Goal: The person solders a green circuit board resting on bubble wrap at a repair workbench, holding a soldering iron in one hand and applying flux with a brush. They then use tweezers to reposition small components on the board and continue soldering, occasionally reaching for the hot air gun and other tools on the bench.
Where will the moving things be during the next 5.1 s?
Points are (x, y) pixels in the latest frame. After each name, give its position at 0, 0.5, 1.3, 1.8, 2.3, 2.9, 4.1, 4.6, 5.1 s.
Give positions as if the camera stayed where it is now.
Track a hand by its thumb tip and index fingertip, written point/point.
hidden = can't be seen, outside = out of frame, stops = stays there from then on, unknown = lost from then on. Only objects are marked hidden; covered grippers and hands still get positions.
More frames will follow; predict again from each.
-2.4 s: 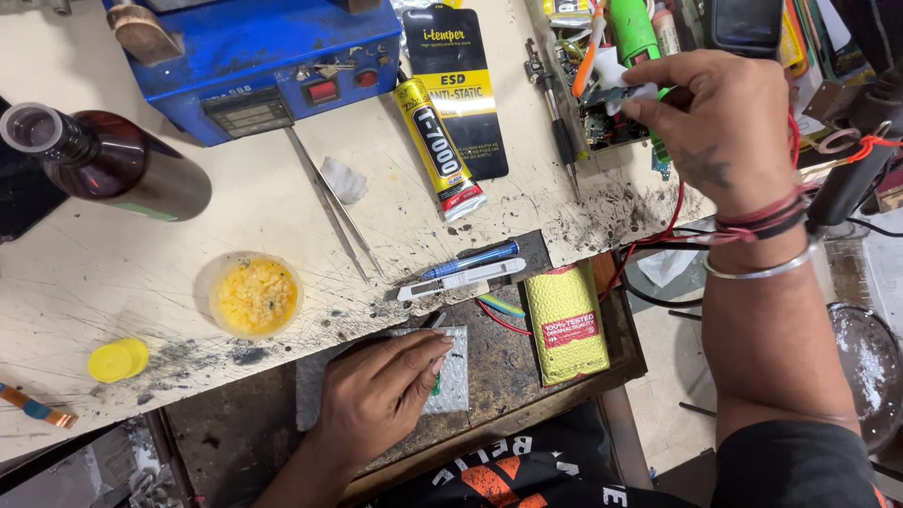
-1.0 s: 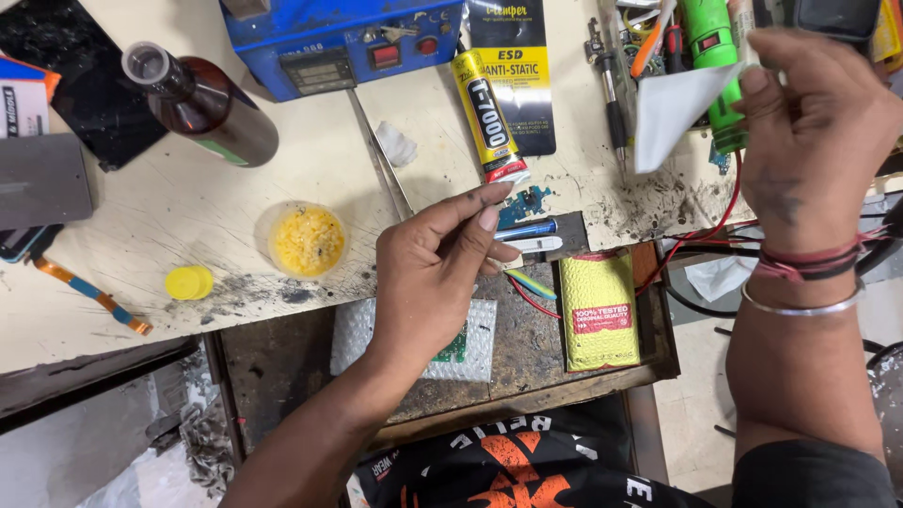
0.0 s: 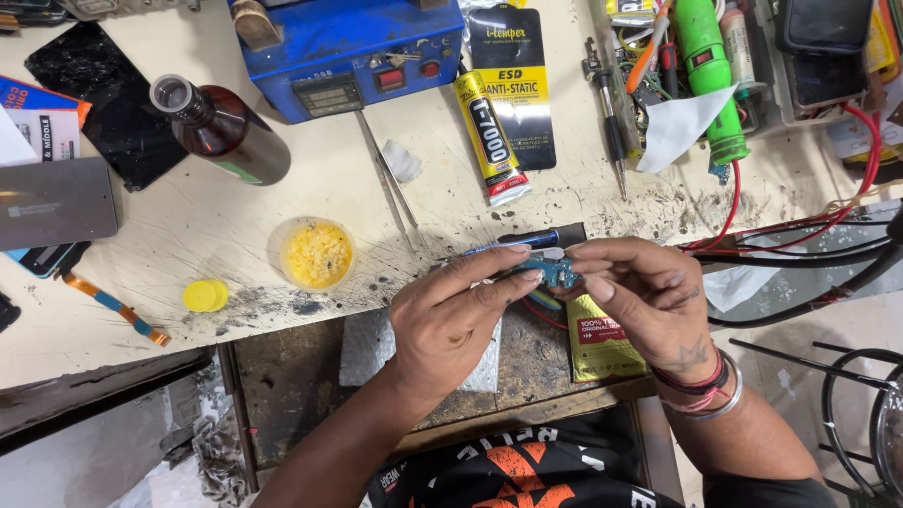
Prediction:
small blue circuit board: (549, 271) (564, 252) (487, 265) (481, 276) (479, 278) (466, 264) stops
round tub of yellow flux: (316, 254) (316, 254) (316, 254) (316, 254) (316, 254) (316, 254) (332, 255) (365, 292) (426, 293)
steel tweezers: hidden hidden (447, 337) (447, 337) (447, 337) (447, 337) (434, 359) (542, 339) (586, 345)
white utility knife: (543, 254) (525, 260) (523, 237) (498, 224) stops
blue craft knife: (523, 240) (532, 240) (527, 223) (510, 217) (502, 211) stops
left hand: (513, 290)/(533, 273) (492, 275)/(505, 242) (471, 236)/(486, 202) (495, 311)/(483, 263) (499, 302)/(485, 255) (357, 332)/(331, 310) (377, 283)/(285, 220) (404, 313)/(331, 259) (453, 321)/(397, 262)
right hand: (593, 288)/(581, 254) (592, 272)/(598, 251) (513, 313)/(512, 283) (513, 313)/(507, 282) (543, 256)/(545, 230) (610, 256)/(616, 236) (497, 352)/(466, 324) (589, 353)/(588, 343) (582, 355)/(583, 336)

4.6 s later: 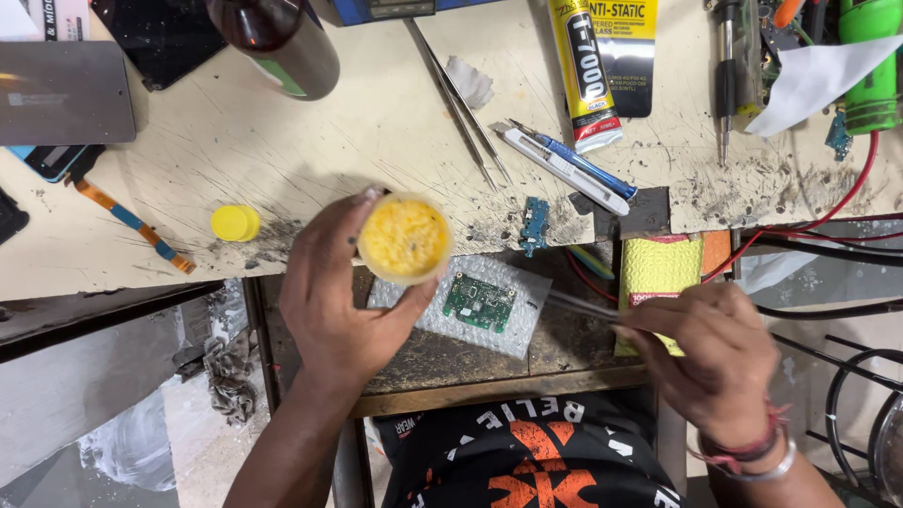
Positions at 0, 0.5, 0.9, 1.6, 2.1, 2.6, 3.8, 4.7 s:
round tub of yellow flux: (405, 237) (470, 245) (508, 260) (513, 257) (508, 252) (420, 200) stops
steel tweezers: (590, 309) (633, 320) (643, 337) (631, 348) (643, 325) (656, 307) (602, 290) (616, 284)
left hand: (436, 263)/(368, 197) (486, 277)/(439, 208) (512, 298)/(485, 226) (516, 294)/(495, 218) (506, 289)/(485, 213) (450, 239)/(383, 170) (510, 271)/(525, 243) (512, 268)/(525, 241)
right hand: (624, 326)/(628, 317) (615, 326)/(618, 308) (629, 325)/(631, 313) (602, 331)/(600, 313) (618, 310)/(622, 299) (631, 287)/(647, 283) (586, 286)/(585, 272) (595, 273)/(610, 270)

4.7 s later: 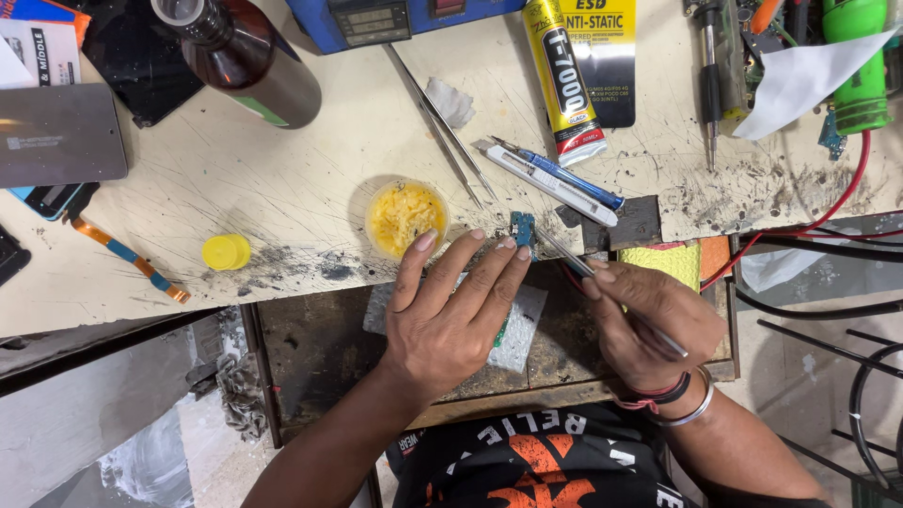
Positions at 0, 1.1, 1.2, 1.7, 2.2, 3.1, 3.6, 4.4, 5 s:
small blue circuit board: (522, 230) (526, 260) (525, 257) (526, 250) (531, 250) stops
steel tweezers: (611, 294) (617, 291) (617, 291) (627, 291) (628, 296) (626, 304) (624, 310) (625, 307) (630, 301)
left hand: (509, 279)/(520, 252) (497, 261)/(499, 238) (496, 262)/(498, 238) (509, 271)/(511, 247) (513, 271)/(513, 251) stops
right hand: (594, 280)/(609, 276) (600, 287)/(609, 278) (600, 287)/(609, 278) (613, 287)/(621, 283) (607, 284)/(615, 282) (611, 299)/(617, 294) (615, 306)/(611, 298) (641, 314)/(619, 308) (639, 309)/(624, 307)

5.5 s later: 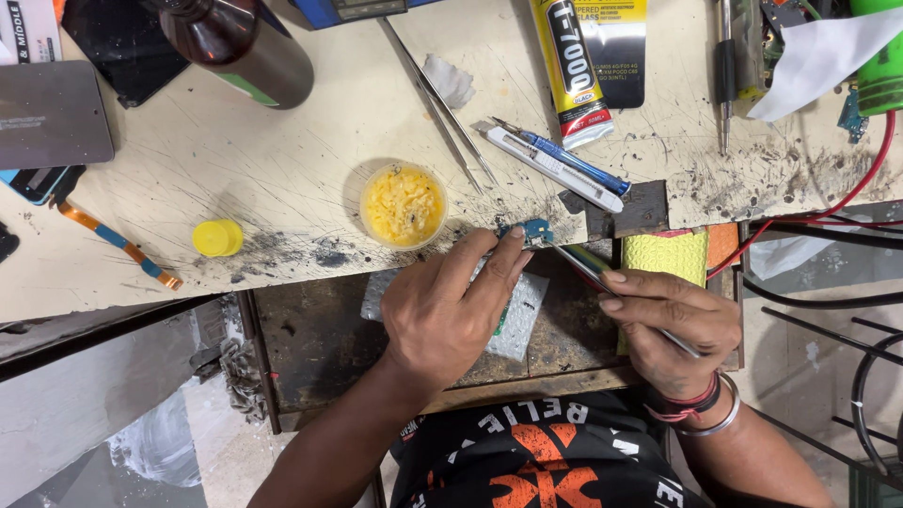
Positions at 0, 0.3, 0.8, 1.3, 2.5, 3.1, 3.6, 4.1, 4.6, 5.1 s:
small blue circuit board: (533, 231) (533, 231) (536, 234) (553, 226) hidden (545, 223) stops
steel tweezers: (626, 301) (605, 300) (596, 317) (669, 283) (497, 206) (555, 161) (683, 274) (627, 291) (621, 303) (630, 304)
left hand: (523, 260)/(515, 235) (523, 259)/(516, 235) (524, 257)/(519, 236) (533, 248)/(537, 223) (537, 260)/(525, 260) (536, 254)/(532, 241) (522, 255)/(540, 234) (510, 256)/(535, 232) stops
right hand: (624, 303)/(618, 298) (602, 305)/(594, 299) (589, 318)/(581, 314) (635, 275)/(648, 270) (479, 216)/(474, 204) (531, 174)/(538, 161) (653, 261)/(667, 263) (614, 289)/(621, 284) (606, 295)/(615, 292) (616, 297)/(624, 292)

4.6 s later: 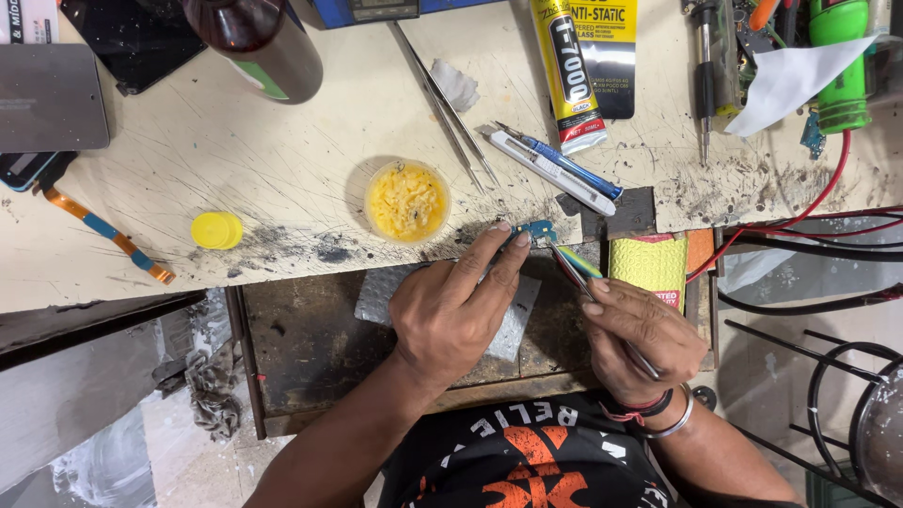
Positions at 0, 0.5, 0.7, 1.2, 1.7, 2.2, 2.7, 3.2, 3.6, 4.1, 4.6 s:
steel tweezers: (604, 309) (612, 310) (611, 302) (613, 311) (588, 305) (590, 306) (580, 291) stops
right hand: (590, 302)/(598, 299) (598, 304)/(607, 299) (599, 297)/(607, 295) (598, 296)/(612, 298) (577, 298)/(584, 296) (587, 303)/(584, 305) (586, 307)/(576, 306) (580, 316)/(573, 311) (577, 318)/(573, 312) (575, 322)/(571, 316) (580, 326)/(570, 315)

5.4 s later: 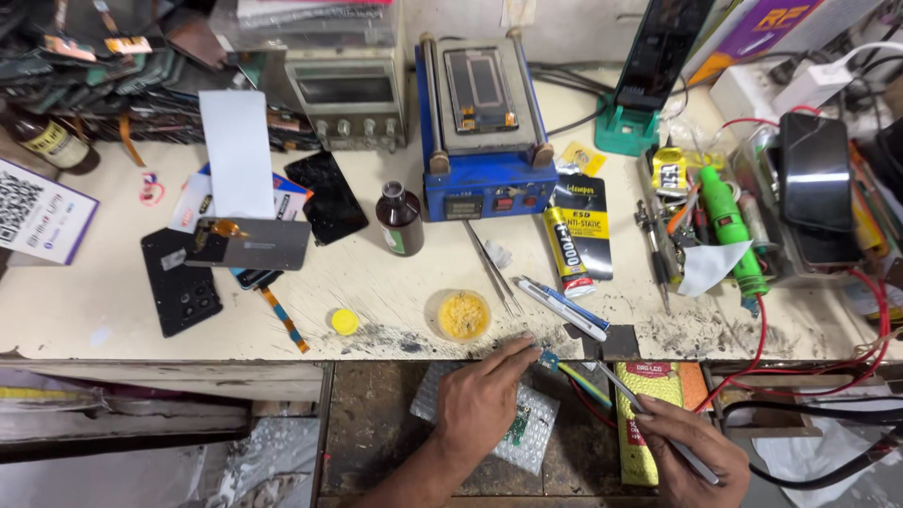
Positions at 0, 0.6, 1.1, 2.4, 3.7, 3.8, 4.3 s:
steel tweezers: (657, 423) hidden hidden (496, 488) (477, 485) (485, 487) (489, 481)
flat metal file: hidden hidden hidden hidden (574, 359) (582, 361) (543, 365)
left hand: (513, 373)/(534, 348) (579, 443)/(577, 407) (500, 463)/(520, 448) (508, 500)/(511, 485) (486, 495)/(478, 480) (491, 494)/(483, 478) (498, 488)/(490, 473)
right hand: (644, 424)/(647, 415) (607, 432)/(602, 411) (657, 437)/(671, 429) (679, 464)/(705, 471) (634, 365)/(625, 361) (643, 367)/(635, 364) (595, 366)/(593, 347)

